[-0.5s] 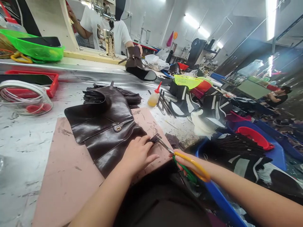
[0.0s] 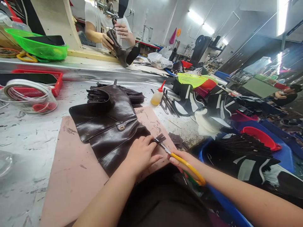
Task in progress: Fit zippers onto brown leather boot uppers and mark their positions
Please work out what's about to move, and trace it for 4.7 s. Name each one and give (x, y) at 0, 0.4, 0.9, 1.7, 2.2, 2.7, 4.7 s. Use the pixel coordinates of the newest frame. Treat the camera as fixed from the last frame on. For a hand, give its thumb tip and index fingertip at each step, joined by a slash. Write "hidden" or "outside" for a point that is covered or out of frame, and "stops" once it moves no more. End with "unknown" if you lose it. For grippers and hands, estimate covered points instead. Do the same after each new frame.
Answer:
brown leather boot upper with zipper: (114, 128) (116, 126) (122, 126) (125, 126) (132, 130) (131, 131) (149, 164)
scissors with yellow and green handles: (182, 163) (196, 145) (196, 132) stops
left hand: (161, 155)/(155, 145) (158, 153)/(155, 143) (155, 148)/(155, 145) (154, 144)/(155, 147) (164, 147)/(164, 148) (167, 151)/(166, 152) (102, 161)/(101, 156)
right hand: (167, 158)/(169, 162) (191, 142)/(192, 137) (159, 138)/(154, 132) (185, 137)/(182, 137) (170, 144)/(168, 148) (168, 149)/(169, 151) (164, 178)/(146, 184)

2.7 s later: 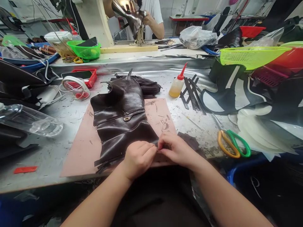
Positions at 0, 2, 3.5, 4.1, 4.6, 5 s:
brown leather boot upper with zipper: (123, 122) (130, 158) (123, 145) (121, 149) (119, 149) (117, 151)
left hand: (157, 151)/(157, 152) (93, 142)/(96, 138) (97, 154)/(95, 152) (101, 163)/(109, 158) (89, 171)/(89, 176) (89, 180)/(91, 186)
right hand: (163, 149)/(161, 152) (146, 176)/(123, 174) (109, 172)/(109, 174) (106, 173)/(116, 175) stops

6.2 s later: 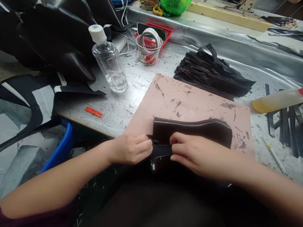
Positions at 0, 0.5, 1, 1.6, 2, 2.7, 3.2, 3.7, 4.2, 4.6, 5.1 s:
brown leather boot upper with zipper: (192, 141) (191, 142) (189, 142) (188, 143) (187, 142) (186, 142) (183, 140) (187, 142) (197, 159) (192, 161) (196, 153)
clear plastic bottle with white cap: (109, 61) (109, 61) (109, 61) (109, 61) (109, 61) (109, 61) (109, 61) (109, 61) (109, 61) (109, 61) (101, 68)
left hand: (148, 147)/(149, 148) (149, 152)/(151, 152) (147, 163)/(145, 167) (150, 157)/(151, 159) (150, 156)/(151, 158) (157, 167)/(162, 148) (156, 160)/(161, 146) (161, 159)/(161, 143) (156, 174)/(160, 144) (143, 162)/(140, 149) (102, 56)/(78, 21)
right hand: (173, 155)/(179, 162) (169, 154)/(174, 160) (167, 150)/(175, 159) (163, 145)/(172, 153) (162, 144)/(170, 152) (172, 143)/(179, 150) (189, 149)/(194, 155) (180, 154)/(179, 151) outside (182, 175)/(183, 182) (191, 159)/(189, 166)

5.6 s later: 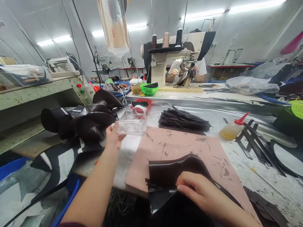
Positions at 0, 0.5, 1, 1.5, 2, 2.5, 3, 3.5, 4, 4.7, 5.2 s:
brown leather boot upper with zipper: (182, 183) (185, 186) (186, 187) (184, 186) (184, 188) (186, 190) (186, 183) (191, 183) (186, 178) stops
clear plastic bottle with white cap: (123, 128) (129, 124) stops
right hand: (178, 182)/(181, 192) (178, 180)/(184, 187) (178, 177)/(186, 185) (179, 180)/(188, 189) (181, 182)/(189, 191) (185, 198)/(188, 202) (187, 198)/(194, 204) (186, 187)/(188, 190) (189, 183)/(192, 188) (182, 195)/(183, 195) (177, 187)/(186, 192)

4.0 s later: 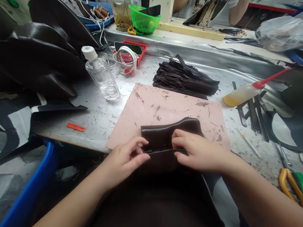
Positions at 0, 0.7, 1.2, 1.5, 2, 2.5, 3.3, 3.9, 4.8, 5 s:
left hand: (146, 151)/(147, 147) (142, 160)/(147, 153) (140, 162)/(145, 160) (135, 168)/(137, 171) (138, 164)/(146, 162) (137, 165)/(145, 161) (143, 169)/(145, 170) (139, 166)/(142, 172) (136, 167)/(140, 167) (134, 163)/(140, 166)
right hand: (177, 152)/(180, 157) (167, 165)/(168, 164) (163, 157)/(172, 162) (167, 153)/(175, 160) (171, 156)/(179, 160) (170, 153)/(175, 158) (168, 154)/(176, 158) (168, 165)/(175, 164) (165, 156)/(178, 159) (164, 156)/(176, 158)

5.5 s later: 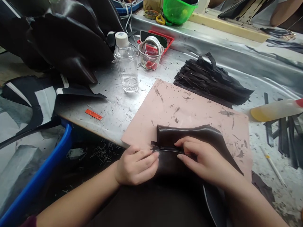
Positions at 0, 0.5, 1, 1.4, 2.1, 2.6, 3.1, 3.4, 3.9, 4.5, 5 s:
brown leather boot upper with zipper: (194, 153) (193, 151) (192, 150) (192, 151) (191, 148) (191, 147) (188, 148) (189, 150) (190, 151) (188, 147) (187, 145)
left hand: (156, 163)/(157, 163) (155, 162)/(159, 161) (151, 169)/(159, 159) (157, 167)/(164, 153) (155, 155)/(158, 156) (157, 154)/(159, 156) (155, 153)/(155, 156) (152, 153)/(153, 157) (158, 166)/(168, 160) (171, 170)/(179, 161) (177, 167)/(186, 160)
right hand: (181, 154)/(194, 161) (180, 152)/(192, 160) (180, 150)/(191, 158) (179, 145)/(180, 150) (189, 150)/(188, 156) (181, 152)/(185, 157) (180, 150)/(184, 159) (179, 150)/(182, 156) (179, 149)/(180, 156) (195, 152)/(197, 156) (193, 152)/(196, 158)

